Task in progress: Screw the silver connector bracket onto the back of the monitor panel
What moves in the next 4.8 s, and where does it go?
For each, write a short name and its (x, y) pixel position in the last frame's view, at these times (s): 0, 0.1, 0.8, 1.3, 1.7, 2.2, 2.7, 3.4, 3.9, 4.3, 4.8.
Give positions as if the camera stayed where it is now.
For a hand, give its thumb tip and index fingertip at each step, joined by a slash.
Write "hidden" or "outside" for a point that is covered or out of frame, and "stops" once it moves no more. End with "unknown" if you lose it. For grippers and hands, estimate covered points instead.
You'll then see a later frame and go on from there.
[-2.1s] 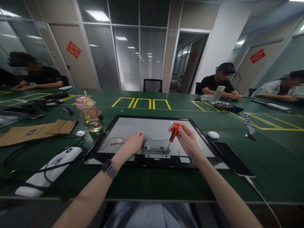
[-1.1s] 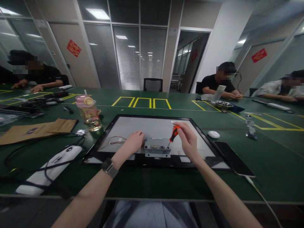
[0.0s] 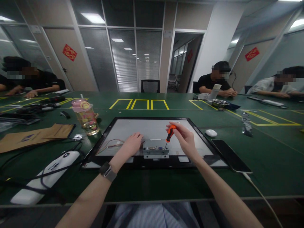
right hand: (173, 130)/(169, 124) (172, 131)/(170, 125) (174, 129)/(170, 124) (173, 130)/(170, 124) (174, 129)/(171, 124) (173, 130)/(170, 127) (177, 127)/(172, 126) (177, 127)/(172, 127) stops

